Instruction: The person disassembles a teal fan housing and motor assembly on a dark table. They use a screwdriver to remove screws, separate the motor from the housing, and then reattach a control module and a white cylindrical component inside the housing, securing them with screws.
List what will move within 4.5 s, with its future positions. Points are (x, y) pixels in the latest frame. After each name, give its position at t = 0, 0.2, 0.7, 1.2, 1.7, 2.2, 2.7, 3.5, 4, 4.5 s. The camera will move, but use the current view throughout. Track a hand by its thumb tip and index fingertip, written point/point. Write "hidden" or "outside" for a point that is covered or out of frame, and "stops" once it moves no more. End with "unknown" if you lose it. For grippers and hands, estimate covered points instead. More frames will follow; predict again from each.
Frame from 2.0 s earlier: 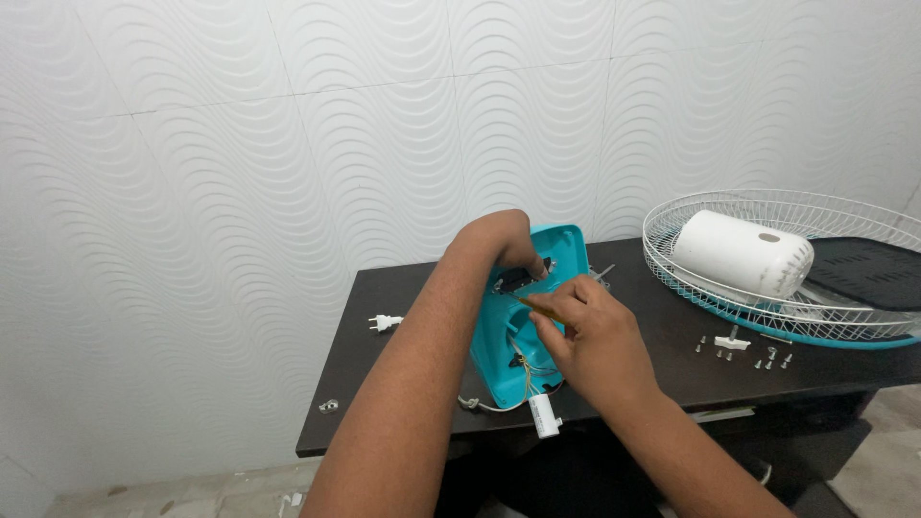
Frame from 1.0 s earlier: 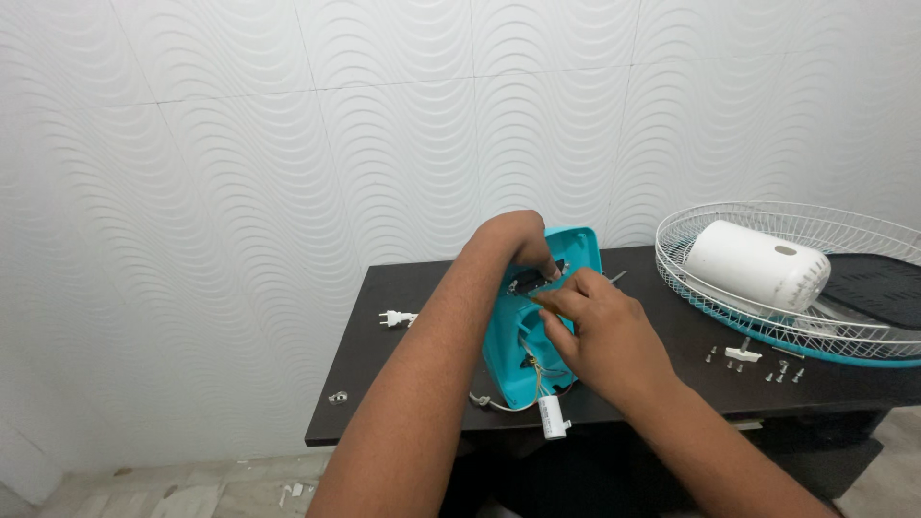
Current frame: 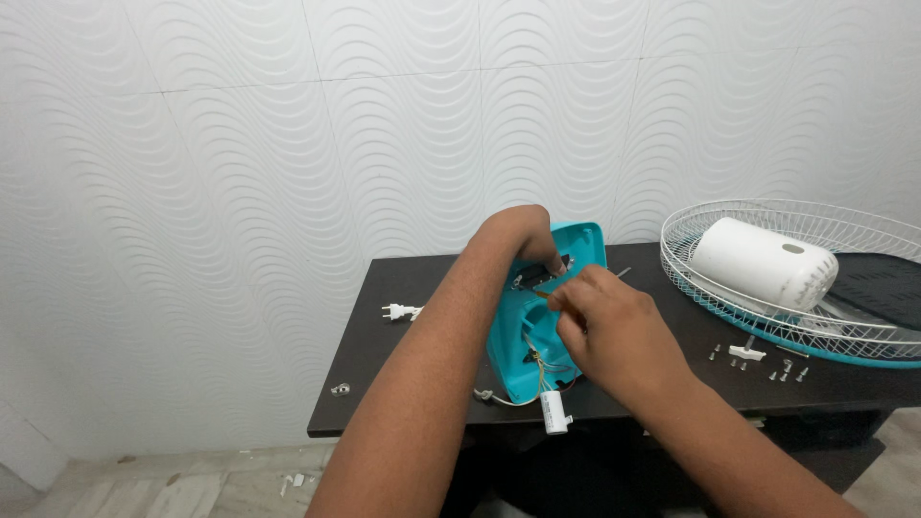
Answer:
right hand: (564, 317)/(560, 308) (561, 319)/(551, 305) (556, 320)/(549, 305) (546, 305)/(551, 291) (545, 304)/(571, 301) (548, 303)/(577, 298) (558, 319)/(563, 293) (545, 301)/(556, 299) (549, 311)/(559, 303) (535, 307)/(553, 300)

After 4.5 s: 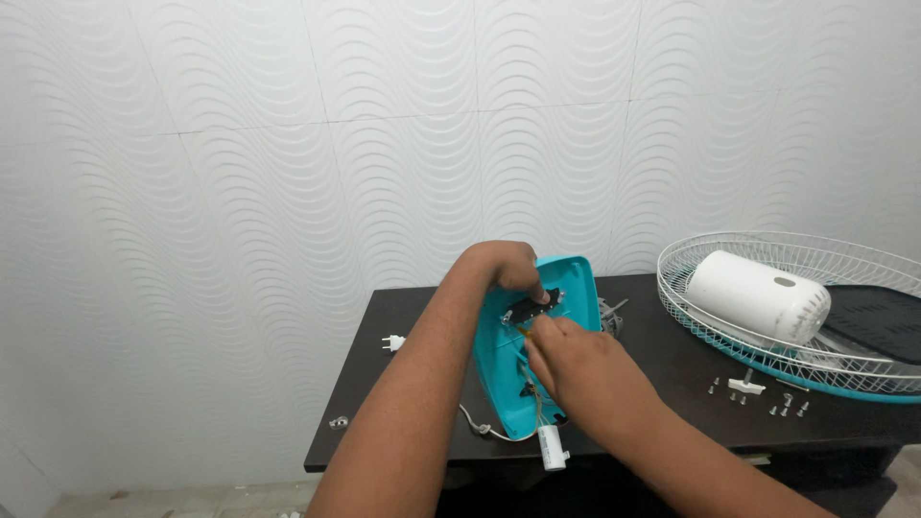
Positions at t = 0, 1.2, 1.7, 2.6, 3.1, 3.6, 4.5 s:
yellow-handled screwdriver: (524, 332) (523, 330) (516, 331) (517, 400) (518, 449) (634, 366) (615, 361)
teal fan base housing: (521, 342) (522, 342) (515, 341) (592, 349) (543, 321) stops
white cylindrical capacitor: (551, 448) (551, 448) (551, 448) (551, 448) (551, 448) (557, 441) (542, 358)
left hand: (541, 303)/(524, 283) (537, 303)/(521, 284) (534, 300)/(515, 282) (611, 304)/(599, 265) (496, 352)/(512, 329) (539, 460)/(562, 415) (536, 352)/(542, 341)
right hand: (524, 342)/(541, 335) (552, 366)/(534, 322) (520, 343)/(522, 333) (568, 475)/(553, 450) (600, 429)/(588, 393) (623, 378)/(635, 354) (599, 361)/(617, 345)

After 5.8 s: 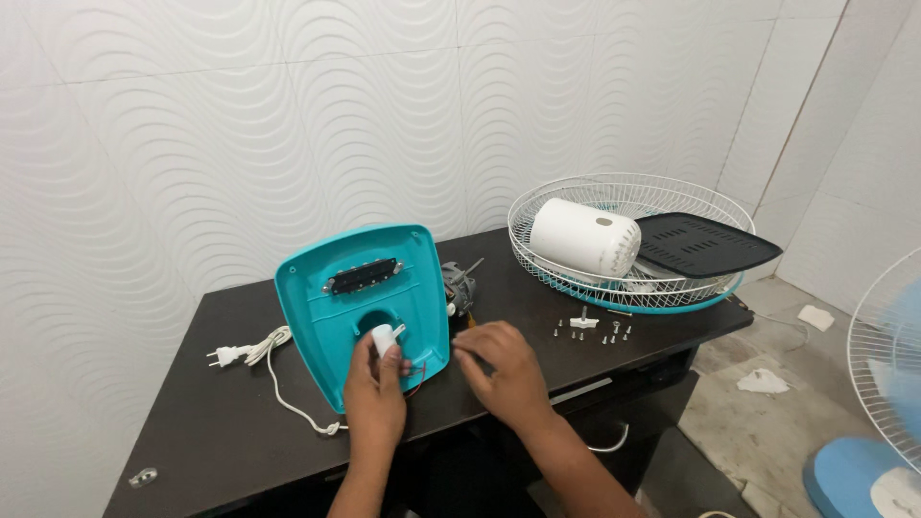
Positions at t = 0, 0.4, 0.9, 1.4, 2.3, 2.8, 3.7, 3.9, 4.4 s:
white cylindrical capacitor: (386, 341) (382, 353) (377, 351) (381, 354) (366, 363) (373, 366) (377, 369) (379, 368) (376, 359)
small metal screw: (629, 329) (629, 329) (629, 329) (627, 330) (435, 350) (398, 347) stops
left hand: (396, 347)/(387, 334) (392, 354)/(378, 346) (383, 356)/(373, 343) (390, 356)/(379, 347) (380, 365)/(360, 351) (382, 371)/(368, 352) (384, 375)/(371, 356) (387, 374)/(372, 356) (378, 367)/(368, 346)
right hand: (463, 355)/(463, 344) (645, 339)/(648, 329) (635, 337)/(638, 326) (628, 334)/(633, 324) (439, 352)/(439, 342) (411, 345)/(404, 339) (404, 351)/(399, 347) (403, 353)/(399, 341) (411, 348)/(410, 333)

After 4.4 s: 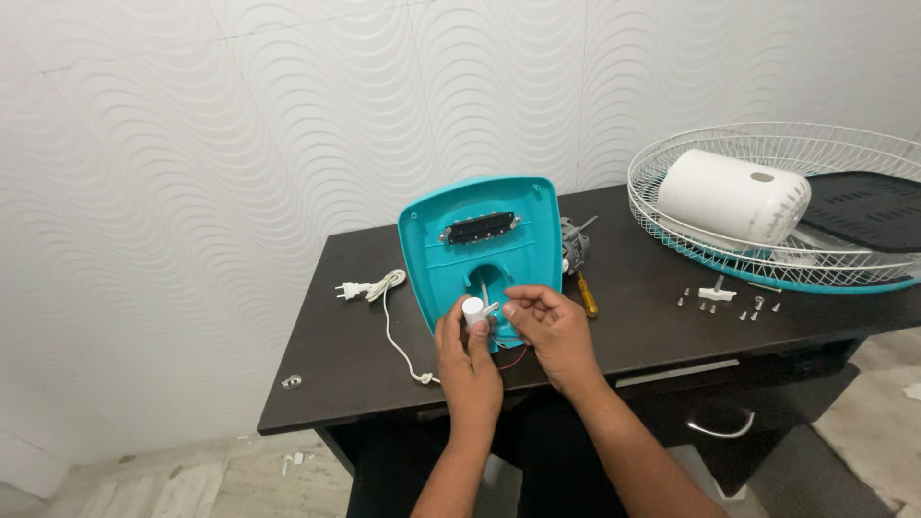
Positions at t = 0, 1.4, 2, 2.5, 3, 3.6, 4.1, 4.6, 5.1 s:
white cylindrical capacitor: (476, 314) (489, 291) (485, 290) stops
small metal screw: (497, 307) (507, 286) (498, 278) stops
left hand: (478, 322)/(469, 301) (491, 298)/(454, 274) (499, 308)/(455, 273) (494, 303)/(457, 271) stops
right hand: (510, 307)/(510, 293) (507, 290)/(513, 284) (501, 278)/(507, 272) (500, 278)/(508, 271) (498, 280)/(506, 270) (499, 278)/(505, 271) (498, 281)/(507, 271) (491, 289)/(513, 267) (593, 293)/(611, 274)

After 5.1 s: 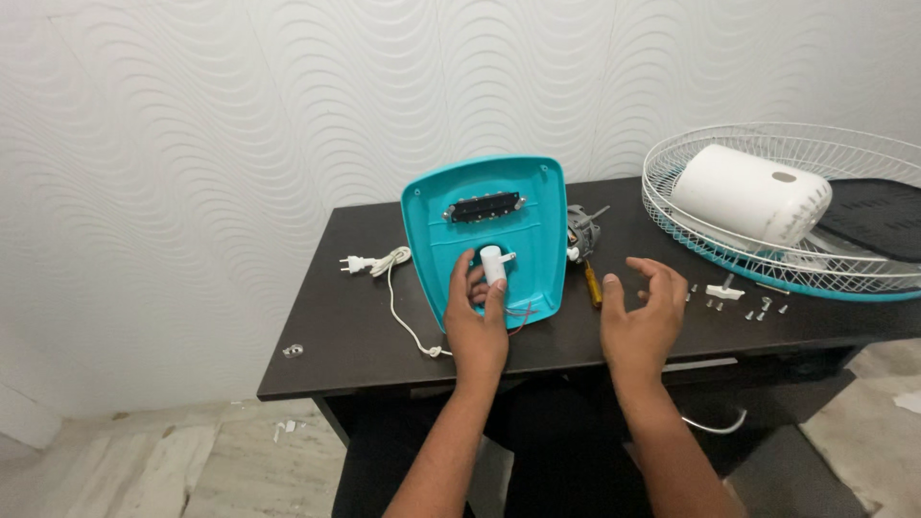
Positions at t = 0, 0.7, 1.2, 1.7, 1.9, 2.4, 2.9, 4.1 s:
yellow-handled screwdriver: (590, 279) (582, 284) (573, 284) (590, 307) (605, 319) (600, 314) (583, 307) (564, 296)
right hand: (607, 279)/(627, 261) (586, 296)/(588, 279) (582, 283)/(584, 279) (574, 290)/(587, 293) (589, 299)/(597, 306) (582, 297)/(585, 300) (571, 298)/(576, 291) (561, 300)/(565, 278)

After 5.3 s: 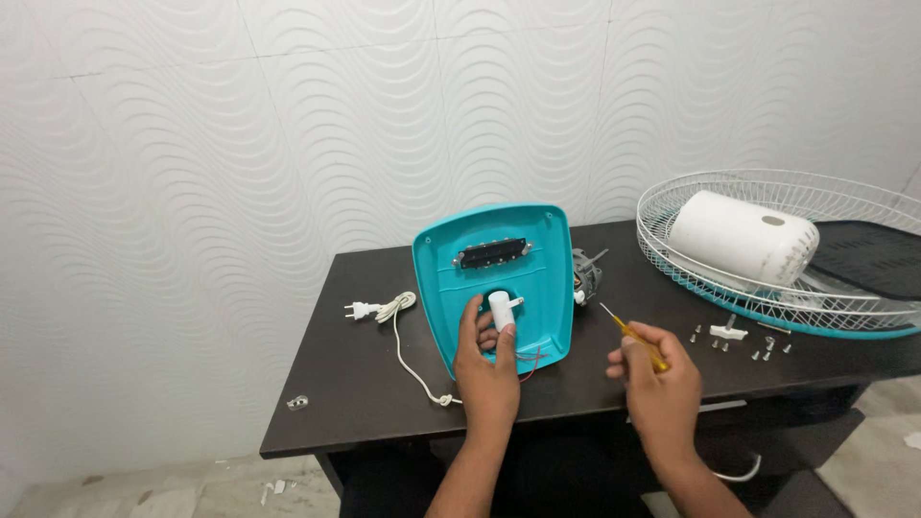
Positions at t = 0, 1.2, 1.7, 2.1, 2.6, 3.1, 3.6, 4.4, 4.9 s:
yellow-handled screwdriver: (635, 338) (555, 345) (559, 347) (553, 348) (550, 333) (558, 326) (554, 331) stops
left hand: (511, 329)/(477, 297) (513, 331)/(478, 297) (512, 333)/(478, 300) (513, 333)/(478, 299) (511, 332)/(476, 301) (512, 337)/(476, 304) (513, 340)/(478, 306) (515, 339)/(469, 301) (568, 180)/(504, 180)
right hand: (625, 341)/(624, 328) (548, 353)/(550, 329) (548, 349)/(550, 329) (543, 353)/(549, 333) (543, 338)/(560, 323) (552, 324)/(571, 324) (551, 330)/(563, 337) (555, 334)/(570, 321) (549, 337)/(563, 337)

